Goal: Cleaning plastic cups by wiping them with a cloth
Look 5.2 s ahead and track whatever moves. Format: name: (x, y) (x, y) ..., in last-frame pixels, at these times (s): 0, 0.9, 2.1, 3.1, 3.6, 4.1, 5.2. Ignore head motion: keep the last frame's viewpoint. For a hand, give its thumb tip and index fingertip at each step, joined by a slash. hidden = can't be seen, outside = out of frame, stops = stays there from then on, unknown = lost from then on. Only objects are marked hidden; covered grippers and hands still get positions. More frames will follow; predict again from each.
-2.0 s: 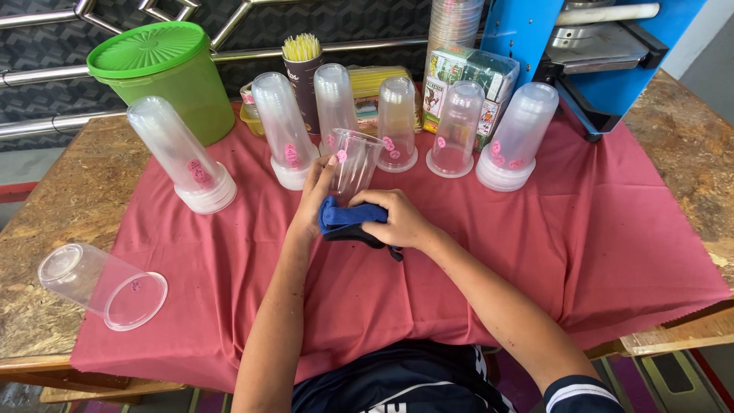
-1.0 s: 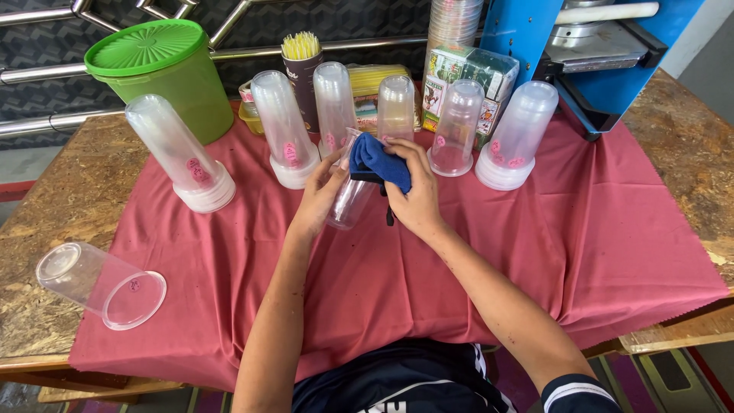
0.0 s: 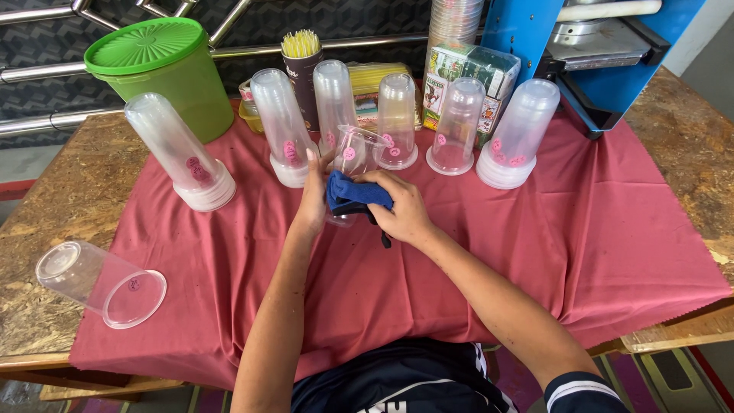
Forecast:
clear plastic cup with pink sticker: (352, 170) (352, 167) (318, 149) (355, 151) (365, 142) (368, 152) (362, 136)
blue and black cloth: (357, 195) (354, 203) (366, 196) (375, 206) stops
left hand: (309, 150)/(338, 147) (313, 151)/(338, 150) (303, 147)/(294, 138) (338, 166)/(329, 130) (351, 169)/(337, 133) (359, 172)/(340, 131) (363, 171)/(326, 130)
right hand: (368, 198)/(356, 181) (369, 208)/(357, 192) (378, 199)/(375, 185) (370, 174)/(368, 155) (392, 158)/(384, 146) (390, 155)/(374, 160) (395, 154)/(389, 139)

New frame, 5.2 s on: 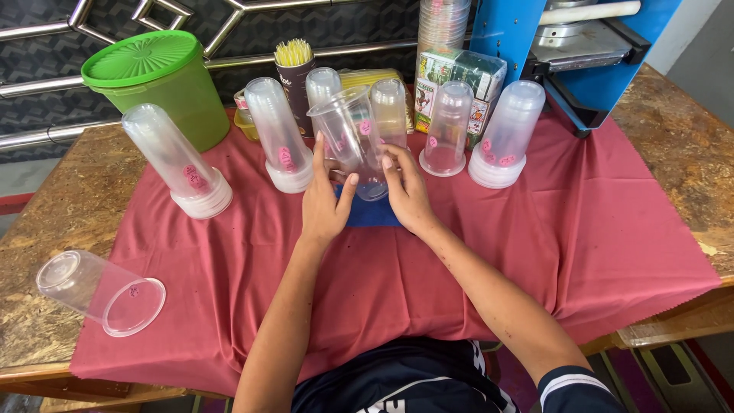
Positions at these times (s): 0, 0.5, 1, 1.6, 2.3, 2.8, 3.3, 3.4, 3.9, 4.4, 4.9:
clear plastic cup with pink sticker: (353, 142) (346, 137) (346, 136) (346, 139) (366, 134) (371, 143) (370, 144) (370, 143) (373, 141) (371, 149) (370, 151)
right hand: (386, 158)/(380, 144) (365, 174)/(379, 138) (365, 174)/(378, 136) (363, 174)/(374, 143) (361, 178)/(373, 148) (360, 180)/(372, 150) (358, 180)/(368, 150) (361, 180)/(371, 151) (367, 172)/(371, 158) (359, 176)/(364, 183) (358, 182)/(363, 189)

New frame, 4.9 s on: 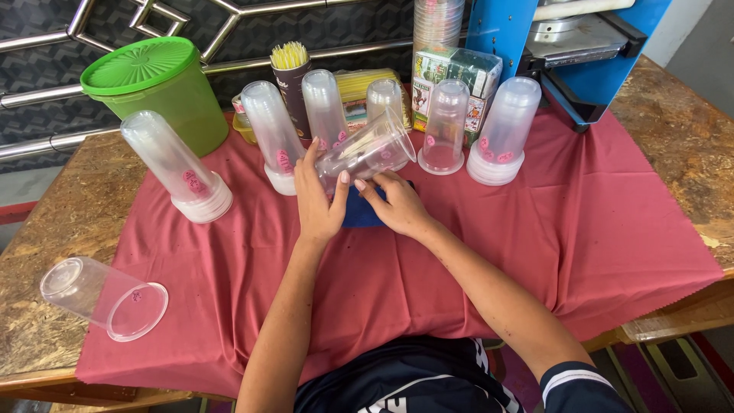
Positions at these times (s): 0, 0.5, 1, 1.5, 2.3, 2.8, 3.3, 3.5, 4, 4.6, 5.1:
clear plastic cup with pink sticker: (367, 153) (343, 142) (339, 142) (344, 144) (359, 154) (354, 152) (354, 153) (354, 153) (355, 146) (352, 139) (359, 138)
left hand: (347, 172)/(318, 139) (357, 175)/(325, 142) (355, 176)/(326, 147) (354, 177)/(329, 150) (338, 184)/(330, 141) (318, 183)/(332, 146) (318, 182)/(333, 147) (318, 182)/(332, 146) (336, 178)/(332, 142) (365, 188)/(332, 142) (375, 192)/(335, 137)
right hand: (356, 183)/(362, 190) (362, 179)/(373, 143) (362, 179)/(374, 139) (362, 176)/(376, 139) (377, 162)/(377, 146) (376, 163)/(379, 145) (375, 163)/(378, 146) (374, 163)/(378, 147) (376, 163)/(374, 151) (361, 177)/(377, 139) (365, 173)/(384, 139)

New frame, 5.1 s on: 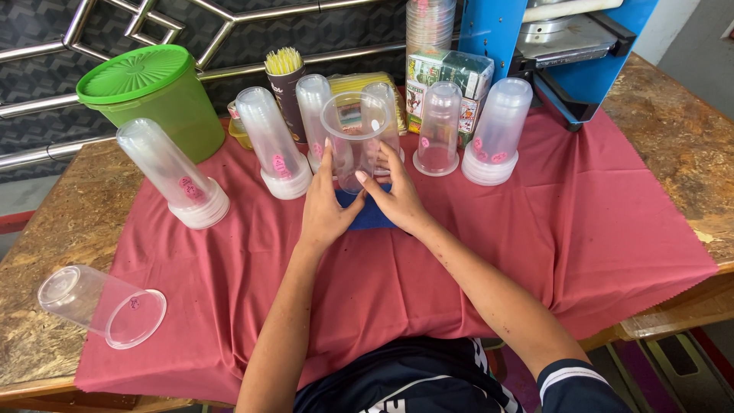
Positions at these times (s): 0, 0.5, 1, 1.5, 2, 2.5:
clear plastic cup with pink sticker: (353, 141) (343, 133) (356, 148) (337, 136) (312, 127) (255, 118)
left hand: (370, 195)/(329, 141) (353, 181)/(323, 149) (309, 166)/(299, 152) (346, 173)/(321, 147) (334, 167)/(295, 145) (277, 159)/(249, 139)
right hand: (360, 176)/(378, 141) (380, 159)/(398, 130) (386, 154)/(404, 131) (377, 160)/(373, 167) (362, 172)/(355, 181) (336, 211)/(332, 186)

